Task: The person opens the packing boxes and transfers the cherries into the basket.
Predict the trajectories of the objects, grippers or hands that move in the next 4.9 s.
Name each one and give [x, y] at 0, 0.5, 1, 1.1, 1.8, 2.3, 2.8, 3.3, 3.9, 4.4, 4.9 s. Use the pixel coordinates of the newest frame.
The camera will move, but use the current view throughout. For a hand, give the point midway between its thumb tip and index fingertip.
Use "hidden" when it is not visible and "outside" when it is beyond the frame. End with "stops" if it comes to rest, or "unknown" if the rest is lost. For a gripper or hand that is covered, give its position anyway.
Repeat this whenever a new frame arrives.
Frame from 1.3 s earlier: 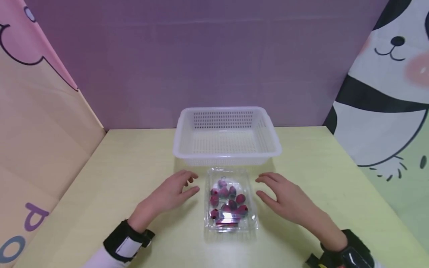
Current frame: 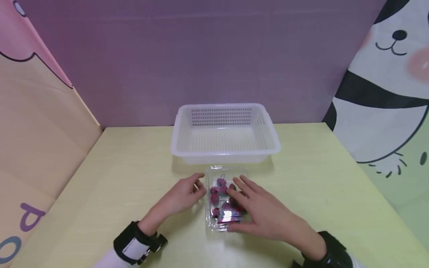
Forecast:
left hand: [207, 183] [209, 186] [210, 186] [209, 185] [210, 186] [210, 187] [210, 187] [210, 188] [210, 189] [213, 194] [213, 193]

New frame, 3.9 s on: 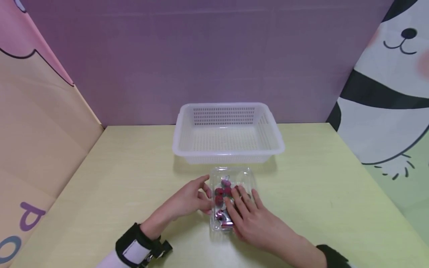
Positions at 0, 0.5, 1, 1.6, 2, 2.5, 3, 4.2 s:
right hand: [231, 213] [233, 211] [231, 206] [232, 209] [231, 212] [228, 208] [229, 209] [254, 188]

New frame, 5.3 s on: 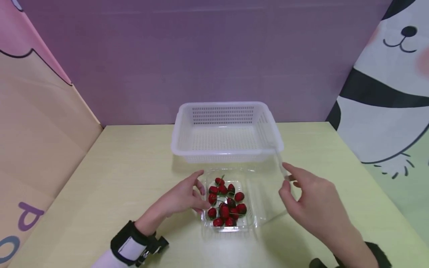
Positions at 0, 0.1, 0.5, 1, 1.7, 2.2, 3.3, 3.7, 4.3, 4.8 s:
clear plastic clamshell box: [227, 200] [227, 200] [226, 200] [223, 200] [213, 199] [209, 196] [215, 196] [218, 196] stops
left hand: [208, 186] [208, 186] [207, 186] [205, 186] [194, 185] [191, 182] [196, 182] [200, 181] [199, 175] [206, 174]
right hand: [285, 174] [286, 174] [293, 174] [294, 181] [280, 190] [273, 195] [275, 199] [279, 198] [266, 182] [253, 186]

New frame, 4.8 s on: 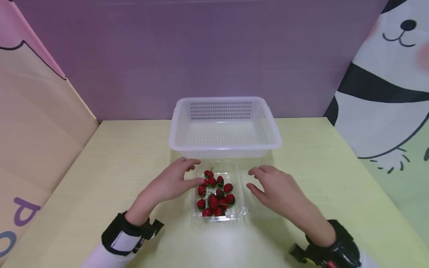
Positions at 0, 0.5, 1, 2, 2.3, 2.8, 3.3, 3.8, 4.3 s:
pair of red cherries: [229, 194] [229, 194] hidden hidden hidden [226, 191] [228, 183] [232, 173] [240, 158]
left hand: [203, 170] [211, 185] [210, 186] [212, 191] [212, 190] [212, 190] [213, 191] stops
right hand: [250, 181] [229, 183] [222, 187] [219, 194] [220, 193] [223, 186] [226, 177] [233, 166] [245, 151]

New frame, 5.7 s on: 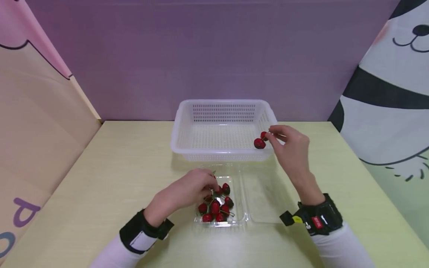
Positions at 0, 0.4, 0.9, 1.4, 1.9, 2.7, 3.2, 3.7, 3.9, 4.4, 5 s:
pair of red cherries: [261, 140] [262, 141] [261, 146] [243, 141] stops
pair of red cherries: [213, 194] [214, 194] [215, 192] [216, 190] [218, 187] [216, 177] [214, 166] [212, 153] [211, 150] [207, 141] [204, 136]
left hand: [216, 193] [217, 190] [218, 187] [218, 185] [218, 182] [214, 173] [210, 162] [206, 151] [204, 147] [200, 139] [197, 135]
right hand: [269, 132] [268, 134] [269, 137] [269, 137] [259, 145] [238, 180] [231, 195] [229, 199] [228, 201] [229, 207] [225, 210]

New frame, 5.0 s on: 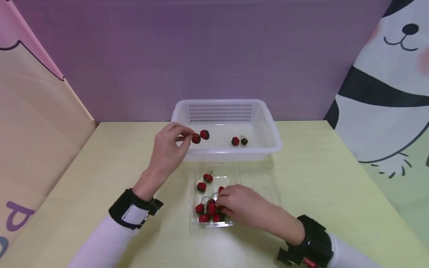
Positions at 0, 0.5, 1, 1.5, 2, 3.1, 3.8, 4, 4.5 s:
pair of red cherries: [200, 136] [196, 138] [195, 140] [194, 144] [193, 147] [198, 152] stops
left hand: [193, 135] [191, 136] [189, 137] [189, 138] [190, 138] [190, 141] [191, 142] [193, 143] [196, 145]
right hand: [223, 209] [220, 212] [220, 215] [216, 207] [211, 208] [212, 208] [211, 209] [212, 208] [213, 200]

